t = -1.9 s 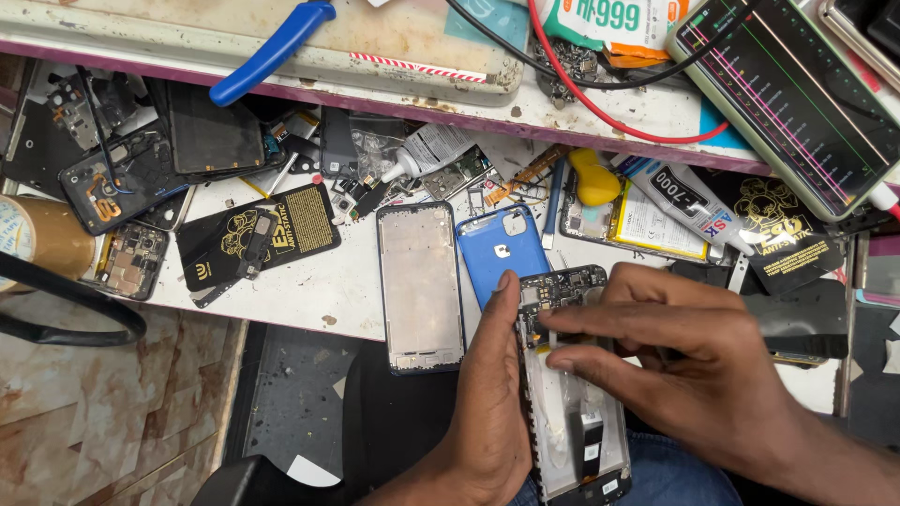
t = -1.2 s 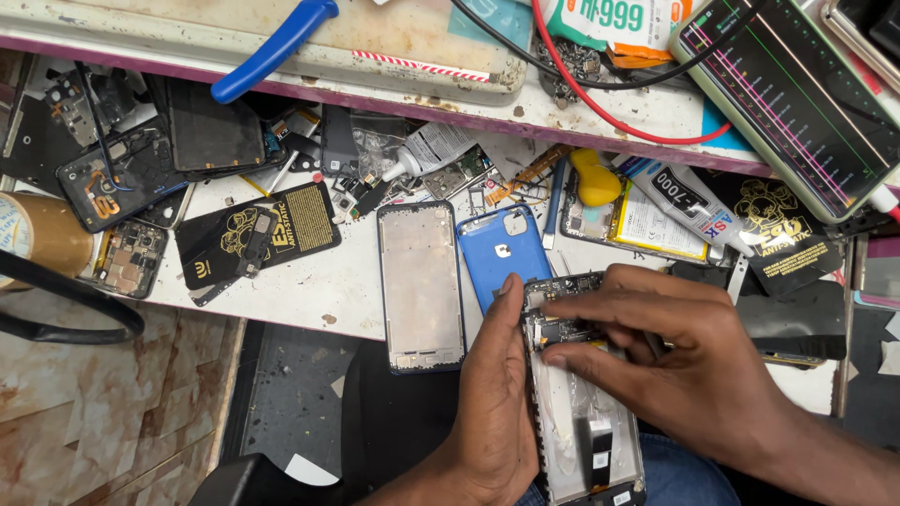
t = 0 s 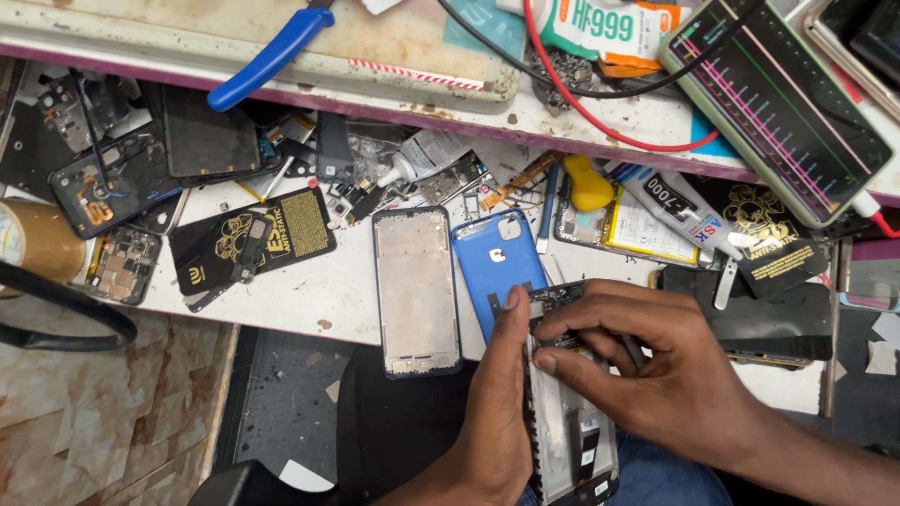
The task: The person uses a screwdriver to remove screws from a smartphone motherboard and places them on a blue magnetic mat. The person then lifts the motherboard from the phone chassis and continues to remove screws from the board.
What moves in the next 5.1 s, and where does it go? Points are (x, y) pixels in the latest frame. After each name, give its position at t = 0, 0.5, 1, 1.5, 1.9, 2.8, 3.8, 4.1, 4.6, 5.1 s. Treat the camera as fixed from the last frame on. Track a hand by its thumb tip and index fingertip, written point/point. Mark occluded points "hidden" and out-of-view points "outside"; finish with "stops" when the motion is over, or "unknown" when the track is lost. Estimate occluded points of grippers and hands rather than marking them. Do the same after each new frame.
open phone chassis with motherboard: (570, 396) (571, 400) (570, 399) (570, 401) (567, 399) (578, 395) (559, 383) (436, 303) (450, 318) (454, 319)
silver screwdriver with red cap: (633, 351) (634, 352) (633, 356) (634, 358) (664, 342) (717, 314) (666, 269) (604, 271) (588, 268) (567, 282)
left hand: (500, 304)/(565, 293) (502, 305)/(558, 296) (513, 299)/(588, 314) (514, 304)/(593, 332) (514, 305)/(584, 309) (535, 316)/(621, 315) (511, 306)/(582, 299) (388, 240)/(433, 228) (409, 255)/(441, 257) (416, 255)/(448, 257)
right hand: (541, 361)/(544, 337) (546, 366)/(547, 324) (545, 365)/(540, 341) (553, 366)/(545, 339) (551, 367)/(545, 337) (671, 238)/(658, 212) (665, 238)/(665, 189) (601, 265)/(614, 247) (587, 262)/(604, 251) (567, 280)/(579, 273)

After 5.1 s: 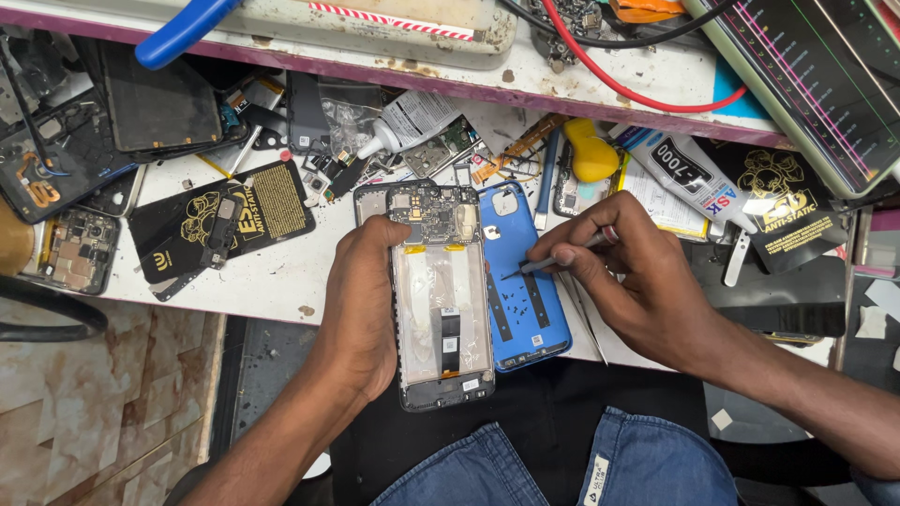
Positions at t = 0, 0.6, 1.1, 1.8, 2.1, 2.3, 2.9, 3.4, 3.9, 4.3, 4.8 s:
open phone chassis with motherboard: (440, 298) (442, 297) (443, 299) (481, 333) (482, 334) (481, 332) (481, 333) (481, 335) (483, 337) (482, 334) (477, 331)
silver screwdriver with red cap: (562, 256) (573, 252) (585, 246) (619, 220) (619, 223) (618, 226) (617, 223) (614, 230) (592, 276) (610, 280) (606, 283)
left hand: (397, 230)/(433, 231) (398, 225)/(433, 227) (400, 226)/(438, 227) (450, 258)/(510, 269) (451, 255)/(508, 269) (448, 253)/(501, 262) (452, 256)/(518, 269) (451, 257)/(515, 269) (456, 263)/(494, 275) (444, 270)/(454, 259) (441, 260)/(464, 258)
right hand: (563, 254)/(576, 246) (576, 246)/(588, 233) (584, 236)/(595, 221) (636, 195)/(640, 182) (638, 200)/(640, 185) (638, 202)/(640, 187) (634, 202)/(638, 186) (629, 213)/(639, 189) (588, 286)/(624, 251) (567, 307)/(622, 258) (589, 310)/(581, 273)

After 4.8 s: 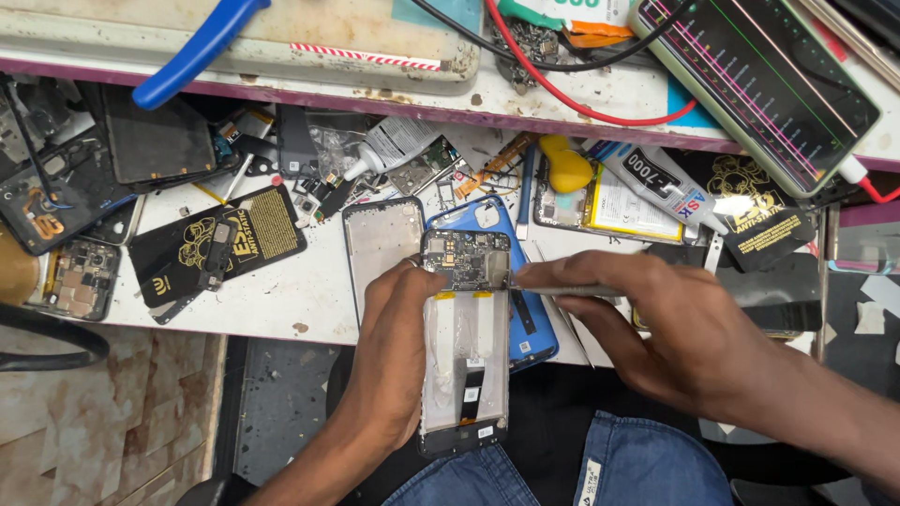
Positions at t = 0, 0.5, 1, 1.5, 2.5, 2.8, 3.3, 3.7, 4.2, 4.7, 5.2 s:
open phone chassis with motherboard: (465, 343) (470, 348) (457, 345) (440, 326) (437, 330) (440, 331) (443, 336) (445, 337) (447, 339) (453, 337) (463, 333)
silver screwdriver with red cap: (584, 291) (582, 287) (568, 289) (593, 260) (573, 252) (578, 244) (573, 243) (572, 246) (567, 247) (571, 242) (581, 239)
left hand: (427, 275)/(450, 272) (436, 281)/(455, 273) (421, 278)/(447, 281) (403, 256)/(440, 265) (404, 263)/(453, 266) (410, 260)/(460, 268) (419, 265)/(467, 273) (420, 268)/(465, 275) (423, 271)/(469, 281) (418, 267)/(473, 277) (429, 264)/(471, 269)
right hand: (569, 318)/(559, 283) (541, 318)/(590, 266) (561, 329)/(583, 283) (576, 269)/(598, 237) (560, 265)/(573, 241) (559, 259)/(568, 238) (553, 264)/(561, 244) (548, 265)/(559, 242) (552, 259)/(557, 242) (569, 238)/(576, 220) (572, 241)/(580, 225)

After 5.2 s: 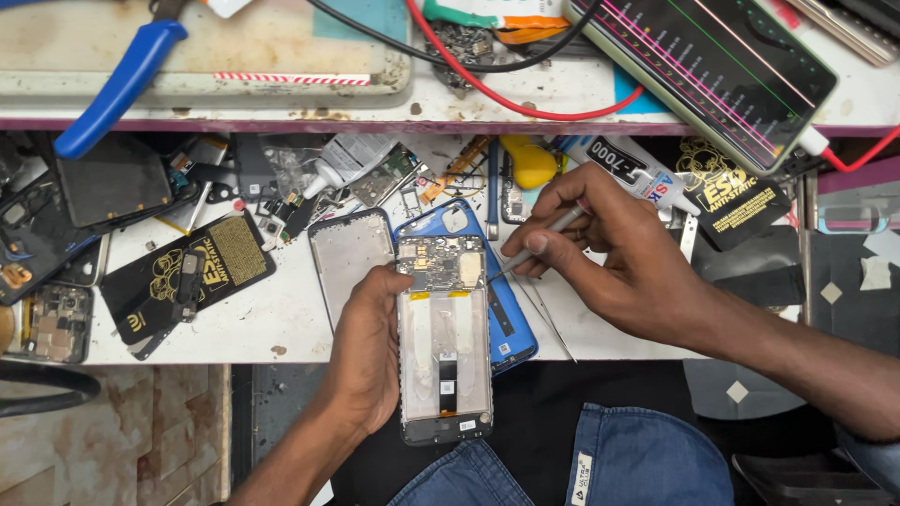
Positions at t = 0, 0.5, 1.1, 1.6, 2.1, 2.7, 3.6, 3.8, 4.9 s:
open phone chassis with motherboard: (444, 340) (435, 338) (419, 335) (416, 334) (414, 333) (411, 335) (439, 353) stops
silver screwdriver with red cap: (546, 236) (541, 240) (525, 247) (521, 260) (513, 264) (513, 263) (521, 243) stops
left hand: (402, 276)/(448, 274) (394, 274)/(461, 271) (379, 271)/(446, 274) (377, 267)/(446, 270) (376, 270)/(440, 272) (373, 268)/(442, 274) (406, 282)/(473, 292) stops
right hand: (536, 240)/(544, 222) (537, 235)/(545, 218) (522, 258)/(521, 242) (516, 273)/(517, 261) (513, 272)/(514, 258) (512, 273)/(513, 256) (537, 216)/(532, 216) stops

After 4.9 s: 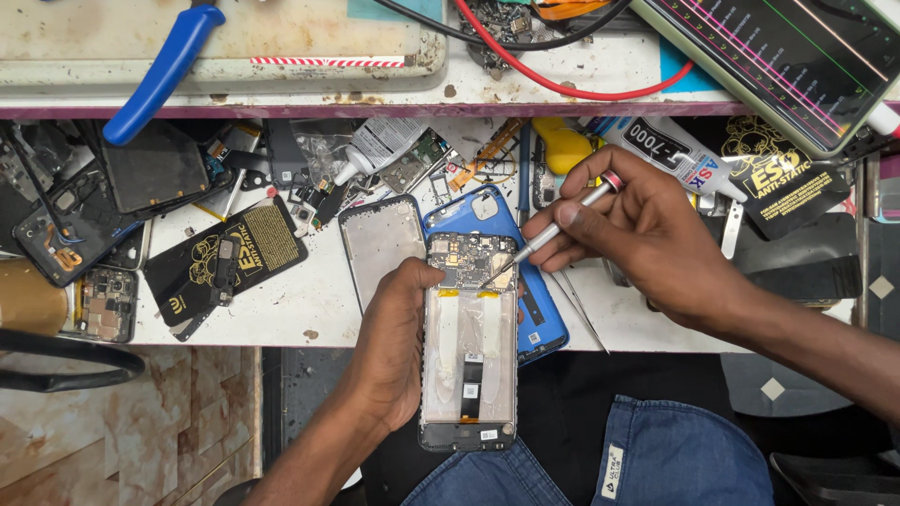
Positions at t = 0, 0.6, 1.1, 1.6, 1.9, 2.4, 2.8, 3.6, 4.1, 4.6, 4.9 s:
open phone chassis with motherboard: (471, 342) (473, 344) (472, 345) (477, 344) (476, 342) (470, 345) (425, 336) (437, 327) (436, 327) (479, 349) (483, 350)
silver screwdriver with red cap: (551, 231) (550, 291) (550, 288) (560, 289) (561, 289) hidden hidden (561, 235) (562, 228) (558, 232) (556, 235)
left hand: (438, 270)/(500, 278) (438, 272)/(471, 283) (431, 284)/(451, 288) (444, 272)/(475, 285) (435, 280)/(453, 279) (431, 282)/(459, 278) (388, 280)/(412, 270) (394, 257)/(445, 262) (398, 263)/(446, 267) (449, 283)/(513, 297) (450, 279)/(493, 288)
right hand: (566, 208)/(565, 200) (541, 314)/(558, 289) (548, 336)/(563, 285) (524, 321)/(536, 268) (523, 322)/(542, 266) (544, 329)/(532, 304) (543, 334)/(534, 313) (545, 255)/(548, 231) (559, 240)/(565, 209) (566, 221)/(567, 191) (565, 223)/(562, 192)

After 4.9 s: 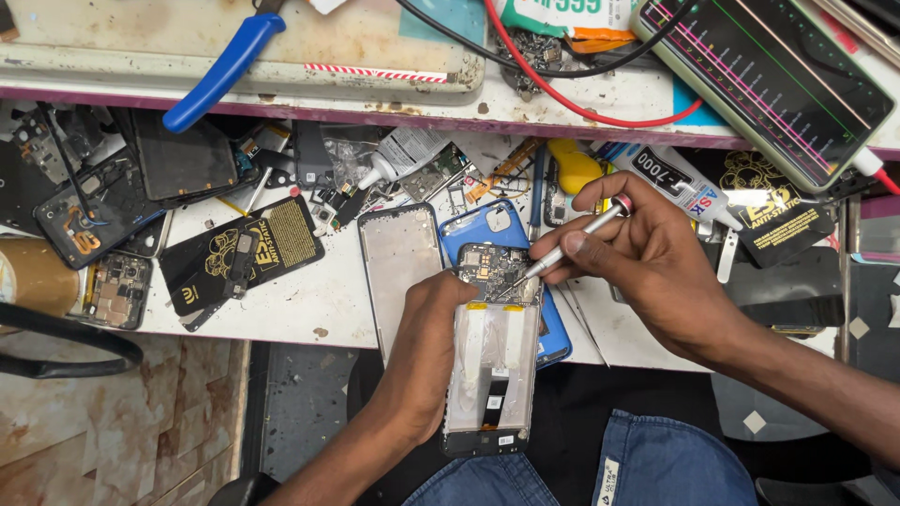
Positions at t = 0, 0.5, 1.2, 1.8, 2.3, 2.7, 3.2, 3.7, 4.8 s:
open phone chassis with motherboard: (492, 350) (496, 352) (498, 357) (496, 356) (498, 359) (496, 360) (493, 348) (493, 331) (502, 353)
left hand: (466, 281)/(504, 293) (467, 285)/(493, 298) (468, 288)/(519, 302) (466, 285)/(512, 297) (472, 292)/(529, 305) (465, 290)/(512, 302) (458, 281)/(468, 285) (470, 307)/(473, 274) (475, 283)/(497, 291)
right hand: (575, 236)/(573, 208) (574, 239)/(571, 212) (569, 243)/(568, 215) (570, 254)/(579, 218) (572, 249)/(580, 214) (570, 258)/(579, 219) (552, 329)/(562, 308) (575, 331)/(544, 312) (561, 340)/(564, 303)

